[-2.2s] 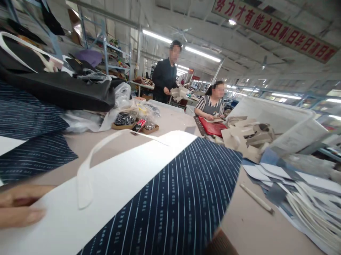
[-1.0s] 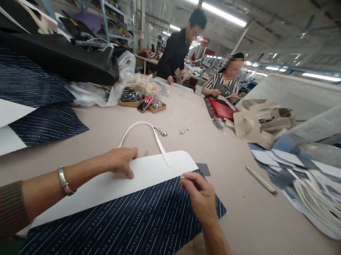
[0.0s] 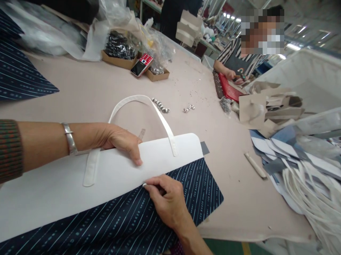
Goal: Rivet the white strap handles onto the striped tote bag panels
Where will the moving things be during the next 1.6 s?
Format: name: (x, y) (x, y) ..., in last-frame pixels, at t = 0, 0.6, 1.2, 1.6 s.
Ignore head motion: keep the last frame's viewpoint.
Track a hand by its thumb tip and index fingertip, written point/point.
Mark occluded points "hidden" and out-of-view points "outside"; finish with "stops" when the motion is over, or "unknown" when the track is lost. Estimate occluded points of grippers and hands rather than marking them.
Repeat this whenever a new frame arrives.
navy striped bag panel with white top and strap: (120, 195) (119, 195) (121, 196) (125, 180)
left hand: (138, 168)/(144, 171) (140, 165)/(143, 169) (139, 168)/(143, 170) (138, 166)/(129, 164)
right hand: (148, 186)/(143, 186) (150, 185)/(145, 187) (150, 182)/(150, 188) (154, 183)/(155, 187)

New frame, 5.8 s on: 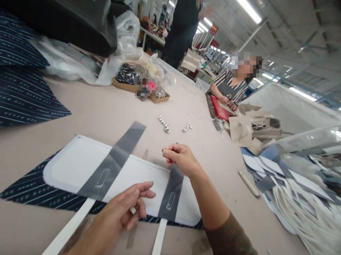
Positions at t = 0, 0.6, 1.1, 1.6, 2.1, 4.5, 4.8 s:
navy striped bag panel with white top and strap: (117, 177) (117, 177) (115, 183) (114, 188) (113, 190) (107, 193) (107, 193)
small metal backing washer: (163, 150) (162, 181) (161, 177) (151, 182) (150, 177) (157, 179) (157, 179)
right hand: (161, 152)/(164, 154) (162, 185)/(162, 186) (162, 181)/(166, 182) (151, 181)/(154, 186) (153, 179)/(149, 183) (243, 179)/(243, 178) (244, 180)/(247, 182)

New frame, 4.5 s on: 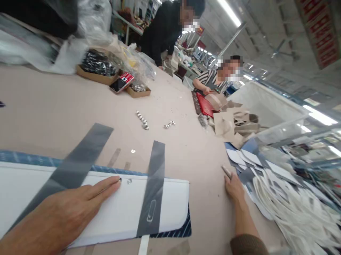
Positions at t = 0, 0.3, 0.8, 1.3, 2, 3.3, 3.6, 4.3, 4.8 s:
navy striped bag panel with white top and strap: (80, 202) (80, 202) (80, 202) (80, 202) (80, 202) (71, 198) (70, 197) (59, 201) (59, 201)
white-handled setting tool: (229, 175) (229, 176) (147, 178) (126, 176) (121, 177) (91, 171) (65, 165) (35, 180) (68, 195)
left hand: (83, 199)/(115, 186) (87, 199)/(119, 186) (91, 200)/(119, 186) (91, 203)/(117, 190) (90, 201)/(118, 189) (99, 201)/(110, 195) (95, 200)/(114, 189) unknown
right hand: (226, 173)/(227, 172) (227, 174)/(229, 176) (182, 159)/(181, 163) (166, 154)/(160, 163) (165, 156)/(159, 165) (95, 153)/(89, 170) (65, 146)/(70, 167) (96, 146)/(92, 164) (125, 152)/(126, 165)

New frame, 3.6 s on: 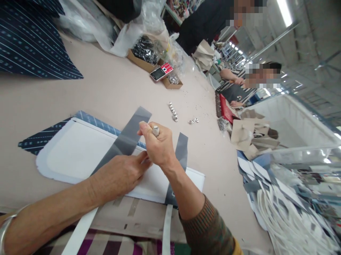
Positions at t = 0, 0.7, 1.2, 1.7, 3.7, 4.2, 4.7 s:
navy striped bag panel with white top and strap: (117, 159) (117, 160) (117, 160) (122, 162) outside (245, 179) (255, 185)
white-handled setting tool: (153, 137) (168, 144) (177, 156) (175, 177) hidden (276, 230) hidden
right hand: (142, 122)/(140, 138) (166, 128)/(158, 140) (186, 138)/(177, 147) (160, 172)/(160, 166) outside (278, 230)/(273, 226) (223, 177)/(227, 171)

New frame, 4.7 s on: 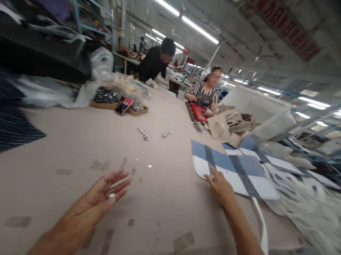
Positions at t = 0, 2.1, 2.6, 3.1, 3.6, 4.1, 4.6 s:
navy striped bag panel with white top and strap: (8, 89) hidden hidden (104, 247) (87, 253) (97, 250) (92, 254)
small silver stud: hidden hidden (143, 181) (222, 179) (129, 220) (132, 226) (132, 227)

